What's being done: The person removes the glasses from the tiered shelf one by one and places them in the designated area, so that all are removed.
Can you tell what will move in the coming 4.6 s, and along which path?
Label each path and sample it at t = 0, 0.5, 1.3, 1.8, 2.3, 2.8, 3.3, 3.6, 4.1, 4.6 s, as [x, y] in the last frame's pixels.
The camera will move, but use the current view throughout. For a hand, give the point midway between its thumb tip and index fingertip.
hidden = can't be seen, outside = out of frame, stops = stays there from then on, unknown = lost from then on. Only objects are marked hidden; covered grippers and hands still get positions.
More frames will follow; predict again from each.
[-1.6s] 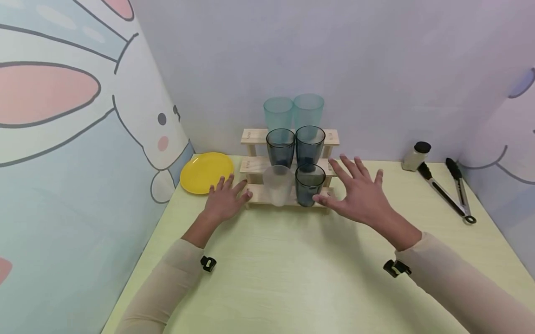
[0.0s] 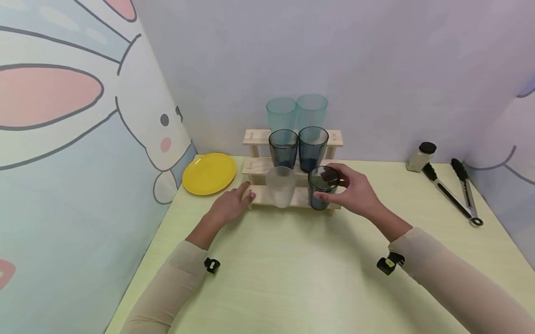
short smoky gray glass: [322, 187] [349, 184] [371, 180] [371, 182] stops
right hand: [323, 181] [351, 177] [375, 171] [375, 172] [374, 174] [374, 173] [376, 165] [375, 158] [347, 163] [318, 178]

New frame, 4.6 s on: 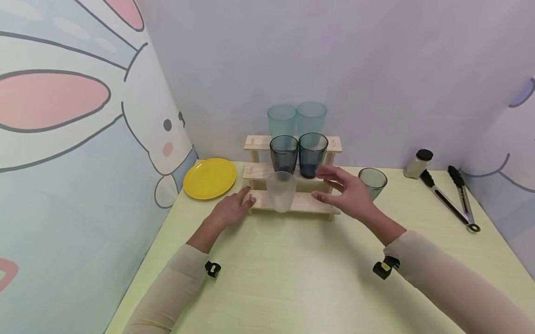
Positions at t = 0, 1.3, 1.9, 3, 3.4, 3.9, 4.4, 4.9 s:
frosted clear cup: [281, 191] [281, 190] [284, 190] [332, 183] [356, 170] [379, 163] [401, 163] [411, 165]
right hand: [318, 182] [281, 188] [285, 187] [335, 177] [359, 162] [385, 154] [408, 155] [418, 157]

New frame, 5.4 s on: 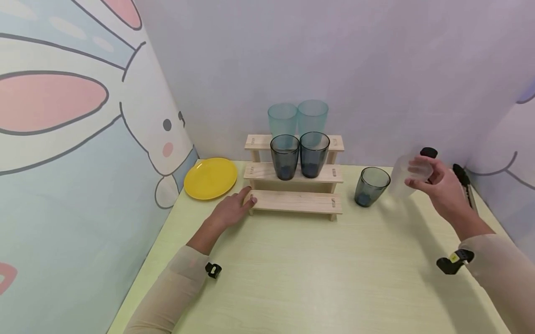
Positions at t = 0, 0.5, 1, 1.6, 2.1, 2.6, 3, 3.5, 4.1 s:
frosted clear cup: [408, 176] [400, 187] [398, 190] [392, 192] stops
right hand: [415, 171] [407, 183] [405, 184] [407, 165] [374, 154] [333, 152] [316, 149] [312, 142] [312, 143]

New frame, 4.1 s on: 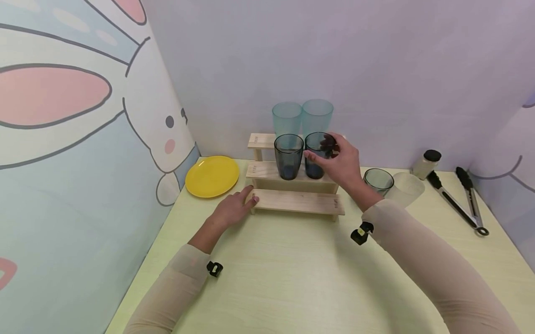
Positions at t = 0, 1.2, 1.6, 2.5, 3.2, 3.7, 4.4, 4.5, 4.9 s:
dark blue glass: [318, 155] [357, 151] [377, 150] [426, 156] [448, 162] [451, 167] [443, 184] [441, 188] [436, 193]
right hand: [316, 143] [357, 138] [379, 137] [432, 144] [455, 147] [459, 153] [444, 177] [443, 180] [440, 186]

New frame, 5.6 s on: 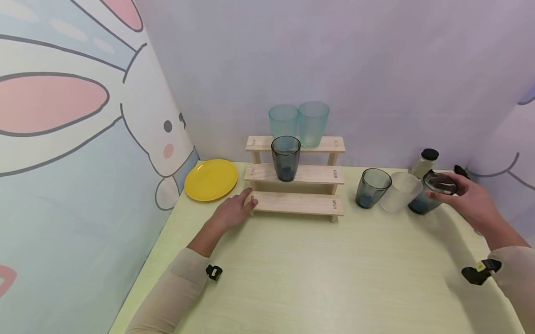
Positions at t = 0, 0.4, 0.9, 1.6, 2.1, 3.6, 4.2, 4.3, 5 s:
dark smoky glass: [286, 158] [286, 158] [286, 158] [286, 158] [286, 158] [287, 158] [289, 159] [291, 159] [307, 161]
right hand: [436, 187] [436, 185] [436, 160] [345, 155] [307, 157] [280, 145] [284, 148] [285, 148] [302, 151]

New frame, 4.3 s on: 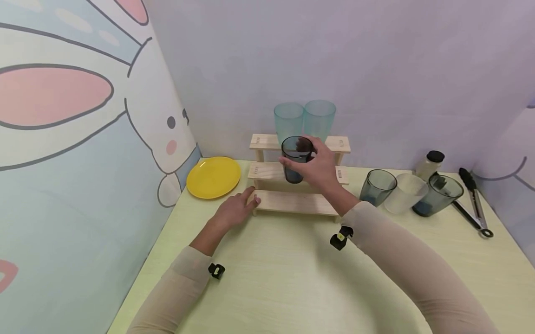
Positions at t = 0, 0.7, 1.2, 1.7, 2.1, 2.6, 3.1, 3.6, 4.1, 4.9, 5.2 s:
dark smoky glass: [296, 159] [313, 161] [338, 171] [362, 184] [373, 192] [381, 199] [386, 207] [387, 212] stops
right hand: [291, 147] [308, 151] [334, 162] [358, 176] [371, 185] [380, 194] [387, 202] [386, 207] stops

